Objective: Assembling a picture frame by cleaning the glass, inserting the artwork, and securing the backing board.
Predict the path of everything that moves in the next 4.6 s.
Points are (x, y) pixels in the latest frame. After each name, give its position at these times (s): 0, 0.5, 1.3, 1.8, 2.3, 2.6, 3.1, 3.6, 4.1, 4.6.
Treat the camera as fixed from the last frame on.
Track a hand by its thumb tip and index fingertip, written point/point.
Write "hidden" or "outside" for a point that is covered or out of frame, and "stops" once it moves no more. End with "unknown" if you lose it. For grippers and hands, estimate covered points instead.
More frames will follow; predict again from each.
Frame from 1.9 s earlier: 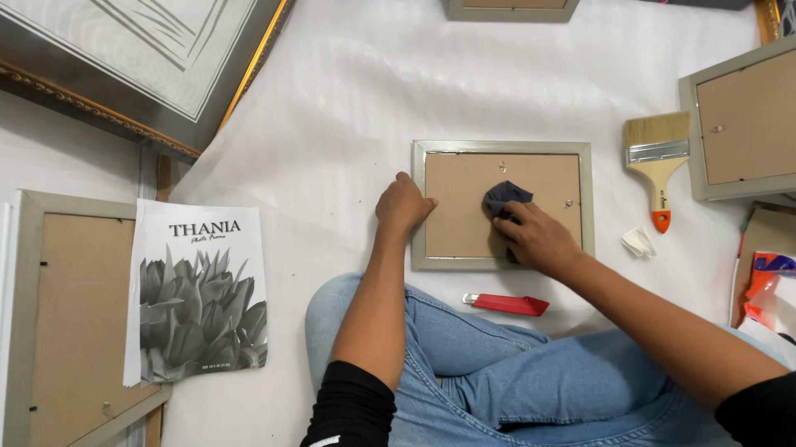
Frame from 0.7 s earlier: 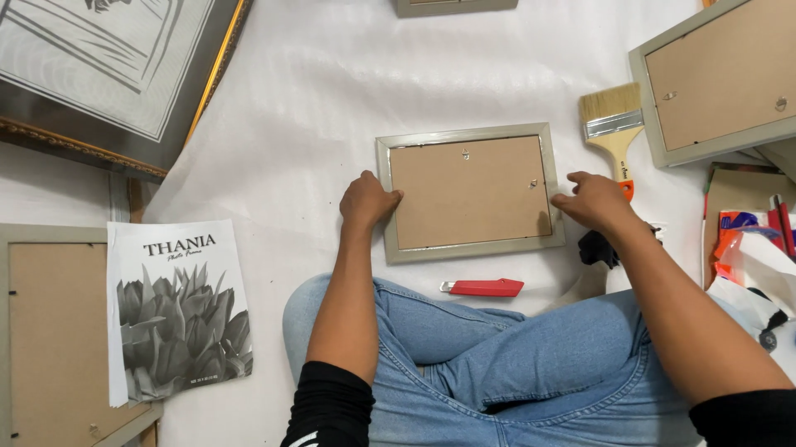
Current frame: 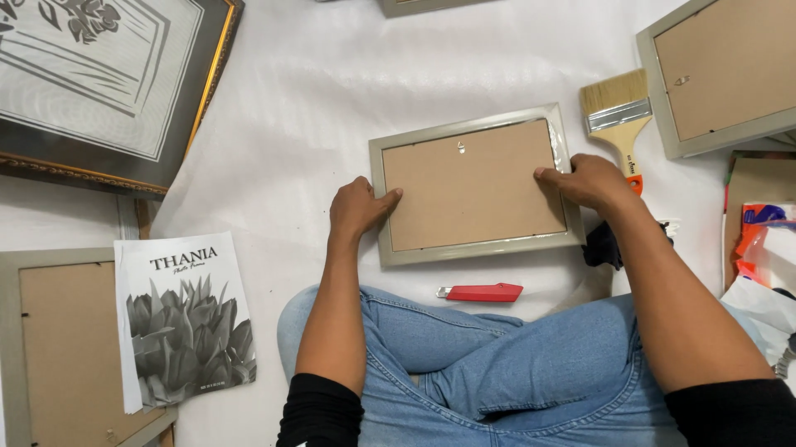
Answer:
silver-white picture frame with grey tulip print: (475, 185) (472, 164) (428, 165) (417, 163) (403, 155) (405, 138) (397, 139) (401, 149) (377, 147) (357, 149)
dark grey cloth with print: (612, 245) (612, 245) (595, 225) (510, 267) (394, 264) (397, 216) (405, 97) (360, 115) (401, 176) (374, 149)
left hand: (396, 195)/(373, 201) (520, 171)/(452, 127) (466, 185)/(430, 89) (447, 176)/(418, 82) (432, 184)/(399, 81) (432, 177)/(398, 72) (419, 185)/(388, 79) (426, 190)/(396, 81) (393, 188)/(375, 89) (373, 189)/(346, 92)
right hand: (541, 177)/(571, 181) (573, 108)/(545, 155) (591, 222)/(602, 212) (491, 230)/(471, 192) (401, 220)/(385, 228) (412, 210)/(393, 197) (399, 86)/(372, 99) (386, 85)/(375, 98) (418, 168)/(376, 159) (389, 144)/(367, 162)

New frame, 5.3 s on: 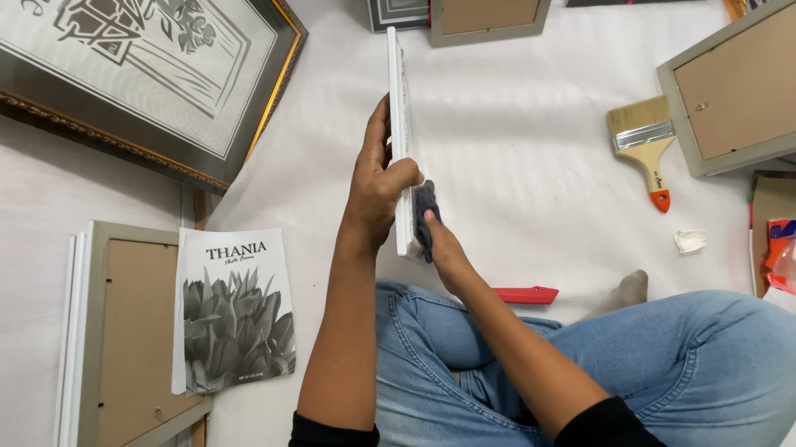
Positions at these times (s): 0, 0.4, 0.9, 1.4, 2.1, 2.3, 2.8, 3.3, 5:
silver-white picture frame with grey tulip print: (400, 144) (394, 138) (394, 154) (426, 143) (432, 263) (408, 252) (447, 208) (427, 70) hidden
dark grey cloth with print: (425, 214) (430, 216) (456, 289) (607, 251) stops
left hand: (420, 180)/(395, 89) (424, 181)/(397, 98) (426, 189)/(399, 103) (504, 198)/(473, 117) (544, 342)/(578, 253) (513, 320)/(534, 254) (511, 247)/(506, 212) (497, 35)/(494, 25) unknown
right hand: (427, 209)/(425, 219) (440, 219)/(419, 244) (455, 293)/(458, 296) (555, 257)/(553, 231) (606, 205)/(590, 152) (599, 214)/(574, 199) (581, 197)/(564, 198) (630, 134)/(578, 150) (525, 152)/(507, 174)

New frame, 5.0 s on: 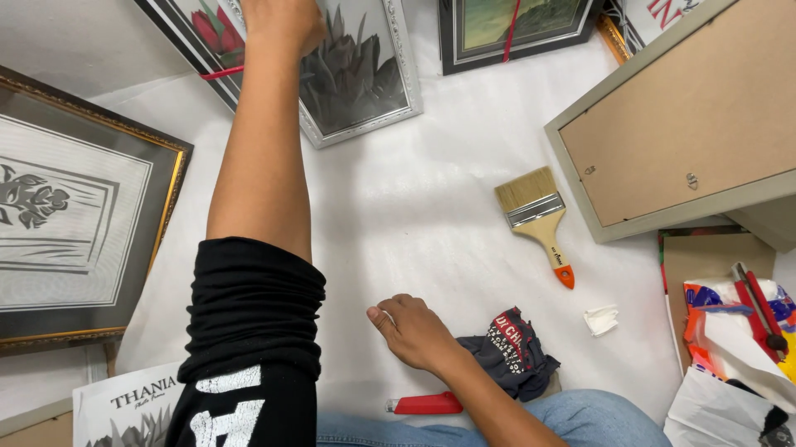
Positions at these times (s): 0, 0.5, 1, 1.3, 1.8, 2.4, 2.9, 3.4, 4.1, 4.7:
THANIA grey tulip sheet: (128, 412) (128, 412) (128, 412) (128, 412) (128, 412) (177, 443) (177, 446) outside (359, 351) (342, 374)
white picture frame with brown backing: (35, 431) (35, 431) (35, 431) (35, 431) (35, 431) (35, 431) (35, 431) (35, 431) outside outside
right hand: (372, 307)/(380, 312) (377, 307)/(385, 313) (388, 308)/(394, 319) (406, 351)/(408, 330) (358, 410)/(363, 373) outside/(308, 446) outside/(311, 444) outside (421, 361)/(425, 364) (422, 366)/(426, 367)

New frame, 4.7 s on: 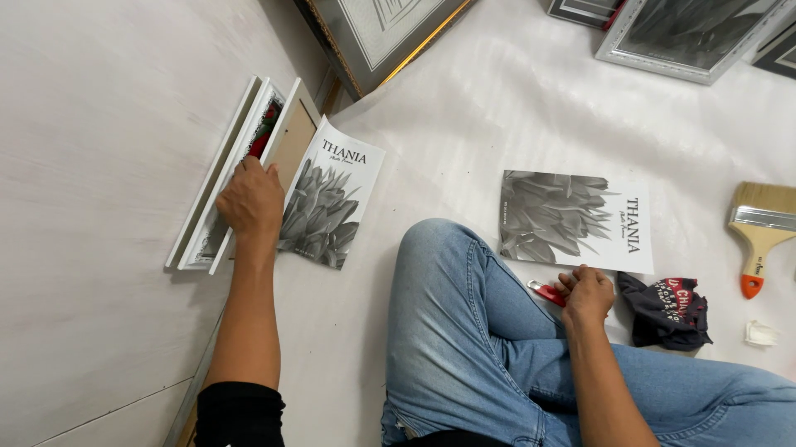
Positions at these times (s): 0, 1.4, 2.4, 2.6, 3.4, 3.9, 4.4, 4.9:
white picture frame with brown backing: (276, 168) (265, 188) (273, 201) (275, 206) (299, 201) (311, 194) (291, 205) (295, 207)
white ornate frame with red tulip print: (236, 174) (226, 170) (252, 175) (261, 180) (273, 190) (255, 186) (258, 196) (258, 196)
stack of printed paper sheets: (328, 199) (328, 199) (328, 199) (328, 199) (328, 199) (328, 199) (328, 199) (367, 201)
left hand: (272, 168)/(257, 174) (247, 194)/(242, 190) (228, 179)/(236, 190) (236, 181)/(241, 191) (241, 187)/(248, 196) (298, 207)/(267, 188) (352, 267)/(326, 278) (346, 244)/(333, 257)
right hand: (585, 267)/(586, 270) (297, 204)/(252, 172) (296, 212)/(268, 178) (297, 210)/(271, 186) (318, 190)/(297, 187) (321, 194)/(295, 184) (301, 200)/(285, 189) (307, 204)/(291, 189)

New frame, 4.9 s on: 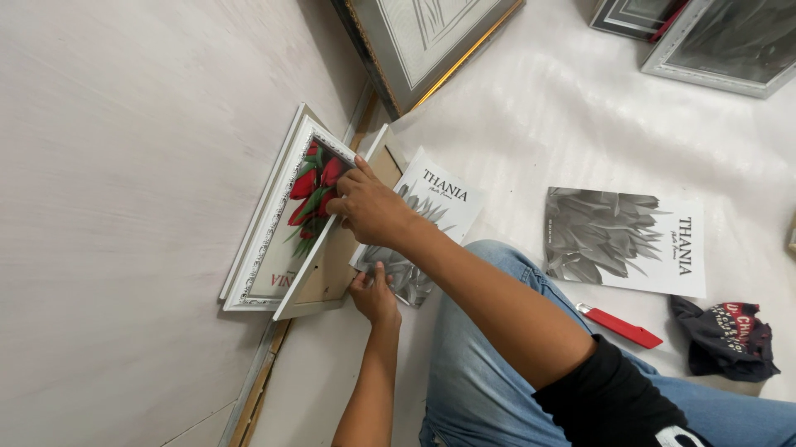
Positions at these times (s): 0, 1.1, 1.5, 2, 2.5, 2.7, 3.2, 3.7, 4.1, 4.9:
THANIA grey tulip sheet: (624, 241) (624, 241) (624, 241) (624, 241) (624, 241) (624, 241) (624, 241) (624, 241) (635, 255) (606, 117)
white picture frame with brown backing: (340, 231) (549, 183) (471, 185) (376, 242) (366, 247) (371, 229) (454, 205) (734, 181) outside (704, 226)
stack of printed paper sheets: (418, 226) (389, 253) (360, 255) (358, 276) (363, 265) (364, 263) (383, 261) (394, 261) stops
left hand: (377, 261)/(363, 274) (316, 284)/(320, 287) (312, 284)/(316, 287) (319, 289)/(323, 303) (315, 291)/(318, 304) (315, 297)/(315, 302) (356, 292)/(329, 281) (468, 274)/(457, 251) (563, 254)/(550, 253) (532, 173)/(509, 142)
right hand: (344, 223)/(329, 209) (440, 115)/(419, 121) (472, 105)/(467, 96) (420, 153)/(411, 148) (405, 166)/(395, 166) (414, 163)/(402, 161) (466, 169)/(459, 164) (758, 182)/(775, 171) outside (715, 220)/(729, 198)

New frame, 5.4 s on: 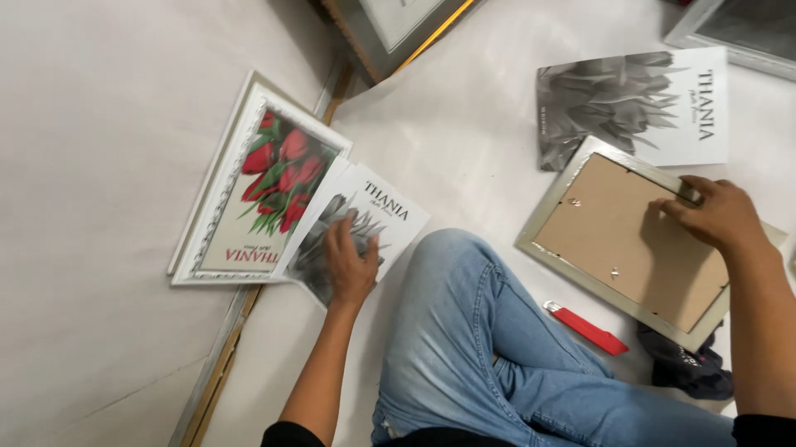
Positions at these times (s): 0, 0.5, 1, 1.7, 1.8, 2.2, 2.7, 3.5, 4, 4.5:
white picture frame with brown backing: (647, 242) (629, 244) stops
stack of printed paper sheets: (352, 236) (347, 223) (357, 216) (350, 224) (352, 222) (349, 218) (439, 185) (480, 150) (412, 167) (397, 171)
EVO JAYA 10R logo sheet: hidden hidden hidden hidden hidden hidden (360, 164) (383, 129) (378, 114) (378, 114)
left hand: (377, 238)/(349, 218) (311, 265)/(307, 267) (314, 250)/(314, 259) (325, 226)/(332, 230) (328, 224)/(336, 227) (329, 217)/(338, 218) (306, 169)/(312, 175) (351, 174)/(324, 174) (393, 173)/(409, 175) (382, 172)/(396, 185)
right hand: (661, 202)/(691, 179) (382, 207)/(383, 188) (366, 244)/(370, 230) (330, 260)/(342, 225) (334, 258)/(346, 224) (340, 249)/(355, 217) (492, 167)/(484, 165) (485, 133)/(477, 130) (413, 190)/(414, 174) (421, 176)/(421, 170)

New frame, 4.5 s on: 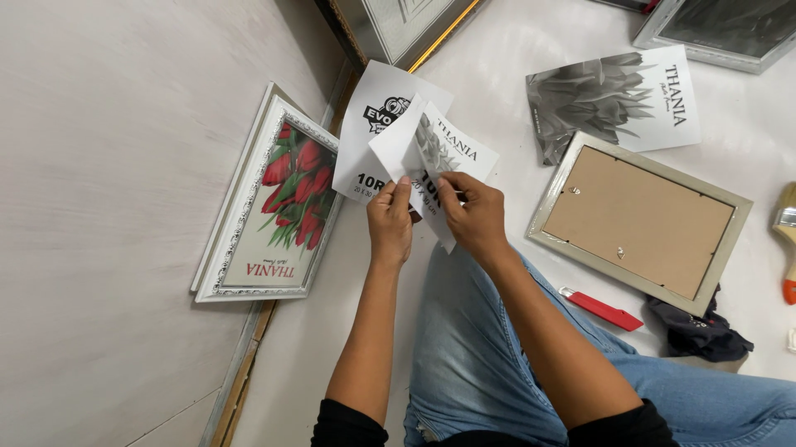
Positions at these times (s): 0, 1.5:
THANIA grey tulip sheet: (454, 155) (492, 58)
right hand: (441, 179)/(439, 174) (416, 194)/(421, 163)

